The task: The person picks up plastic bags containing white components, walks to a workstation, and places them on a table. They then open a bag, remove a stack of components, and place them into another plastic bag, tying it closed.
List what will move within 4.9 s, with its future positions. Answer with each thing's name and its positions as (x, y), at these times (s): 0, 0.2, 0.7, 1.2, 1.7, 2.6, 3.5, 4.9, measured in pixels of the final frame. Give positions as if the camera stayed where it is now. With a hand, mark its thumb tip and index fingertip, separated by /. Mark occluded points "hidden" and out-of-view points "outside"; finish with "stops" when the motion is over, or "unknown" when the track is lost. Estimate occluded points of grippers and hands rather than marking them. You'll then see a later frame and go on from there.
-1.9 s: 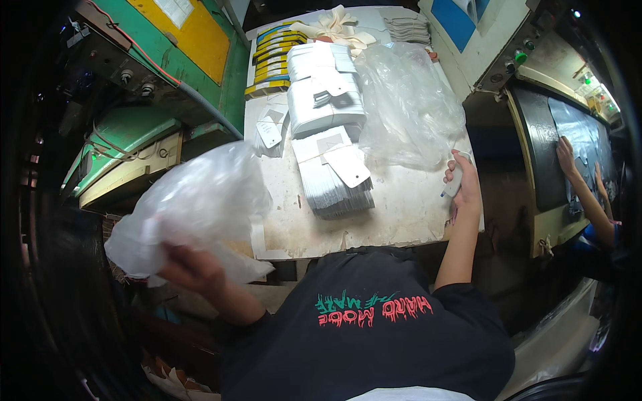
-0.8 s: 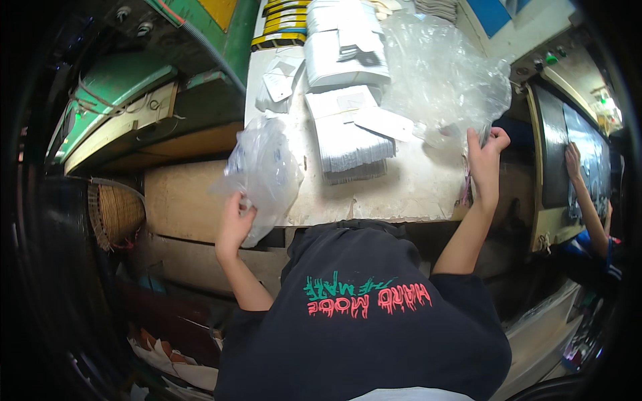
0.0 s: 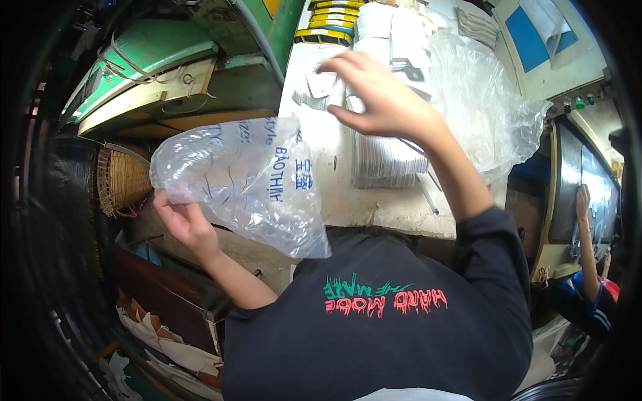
clear plastic bag with blue print: (246, 182) (236, 188) (216, 195) (242, 215) (280, 173) (290, 211) (311, 214) (308, 257)
small rubber-banded stack of white pieces: (317, 85) (317, 85) (285, 82) (276, 110) (359, 185) (351, 255) (323, 168) (318, 251)
left hand: (189, 196)/(180, 185) (198, 202)/(200, 200) (179, 198)/(184, 198) (196, 179)/(184, 168) (264, 186)/(275, 189) (264, 215)/(255, 133) (340, 319)/(321, 283) (219, 293)/(198, 262)
right hand: (335, 105)/(325, 71) (330, 90)/(288, 73) (302, 92)/(273, 63) (279, 112)/(271, 91) (384, 168)/(361, 150) (383, 249)/(304, 232) (303, 195)/(314, 155) (422, 263)/(415, 252)

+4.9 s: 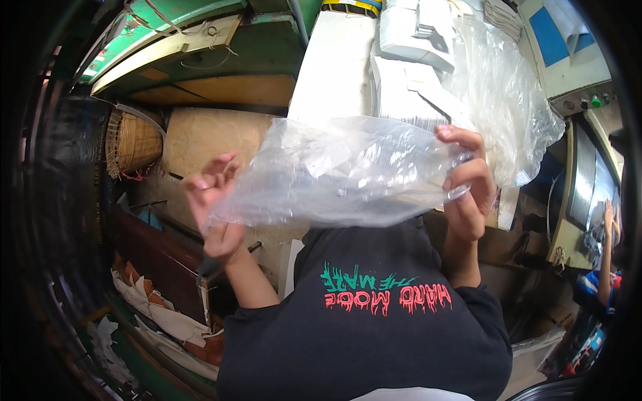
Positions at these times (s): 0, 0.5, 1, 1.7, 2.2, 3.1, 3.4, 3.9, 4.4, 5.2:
clear plastic bag with blue print: (336, 172) (329, 189) (321, 163) hidden hidden hidden hidden hidden hidden hidden
small rubber-banded stack of white pieces: (346, 170) (329, 191) (318, 164) hidden hidden hidden hidden hidden hidden hidden
white pen with blue cap: (453, 164) (453, 164) (440, 184) (477, 325) (498, 373) (482, 379) (481, 374) (480, 374) (475, 361) hidden
left hand: (223, 219)/(206, 181) (312, 208)/(319, 173) (314, 185)/(310, 152) (506, 279)/(511, 276) (500, 346)/(495, 342) (520, 366)/(519, 365) (517, 359)/(516, 360) (506, 347)/(506, 349) (506, 342)/(507, 343) (508, 337)/(508, 342)
right hand: (455, 193)/(446, 185) (393, 211)/(382, 202) (437, 185)/(441, 179) (461, 315)/(467, 310) (493, 368)/(494, 363) (478, 373)/(478, 369) (477, 366)/(478, 362) (473, 370)/(478, 363) (474, 357)/(470, 350) (478, 357)/(476, 351)

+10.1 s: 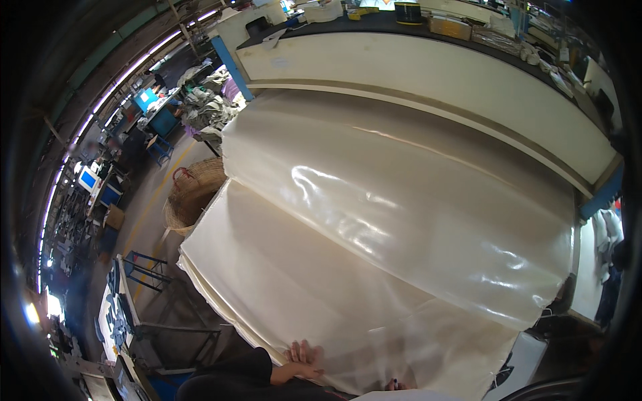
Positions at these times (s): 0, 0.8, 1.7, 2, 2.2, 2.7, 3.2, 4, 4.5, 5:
white pen with blue cap: (395, 384) (395, 383) (445, 275) (388, 351) (380, 363) (379, 363) (379, 369) (381, 373) hidden hidden
left hand: (325, 371)/(320, 347) (325, 371)/(320, 346) (325, 370)/(319, 349) (269, 156)/(269, 139) (245, 59)/(244, 26) (239, 100)/(219, 71) (314, 334)/(294, 322) stops
right hand: (389, 384)/(393, 388) (392, 382)/(397, 389) (452, 285)/(454, 259) (389, 358)/(385, 361) (378, 369)/(377, 377) (378, 370)/(375, 376) (377, 374)/(378, 375) (378, 375)/(383, 372) (381, 369)/(379, 370) (376, 373)/(378, 371)

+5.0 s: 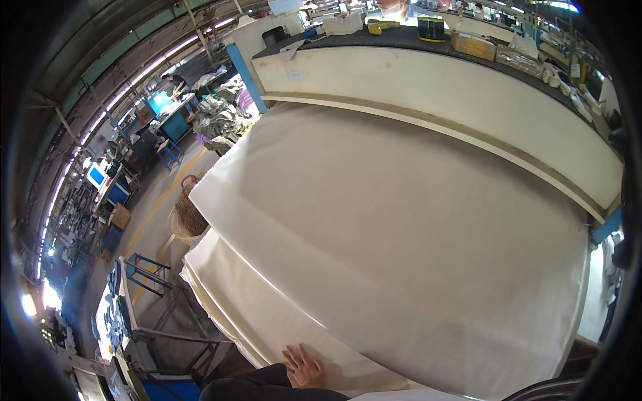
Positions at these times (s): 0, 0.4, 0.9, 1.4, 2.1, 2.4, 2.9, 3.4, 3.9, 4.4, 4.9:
white pen with blue cap: hidden hidden hidden hidden (387, 394) (389, 391) (385, 380) outside hidden hidden hidden
right hand: (377, 395)/(380, 394) (375, 398)/(375, 397) (377, 397)/(377, 398) (378, 398)/(379, 397) (383, 398)/(387, 394) (387, 394)/(388, 396) (384, 387)/(383, 392) outside unknown

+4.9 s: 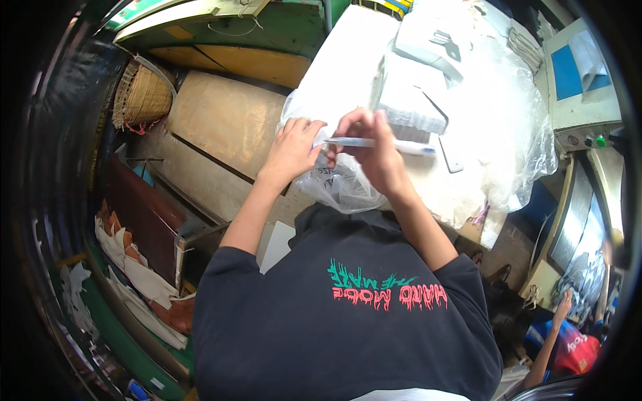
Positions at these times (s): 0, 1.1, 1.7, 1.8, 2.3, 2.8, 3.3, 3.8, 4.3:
clear plastic bag with blue print: (331, 165) (298, 135) (312, 129) (312, 129) (313, 129) (308, 134) stops
small rubber-banded stack of white pieces: (331, 168) (300, 140) (313, 133) (313, 133) (314, 133) (309, 137) stops
white pen with blue cap: (379, 144) (330, 157) (345, 151) (343, 152) (336, 155) (353, 157) (502, 160) (489, 136) (469, 148)
left hand: (318, 150)/(319, 128) (314, 160)/(282, 137) (319, 155)/(310, 131) (319, 155)/(311, 132) (318, 157)/(310, 132) (309, 155)/(306, 133) (411, 141)/(425, 117) (426, 145)/(436, 126) (427, 144)/(434, 124)
right hand: (382, 115)/(344, 137) (321, 127)/(317, 132) (333, 124)/(331, 135) (329, 125)/(330, 136) (324, 126)/(327, 138) (347, 126)/(341, 137) (507, 129)/(490, 130) (475, 105)/(462, 122) (454, 115)/(448, 131)

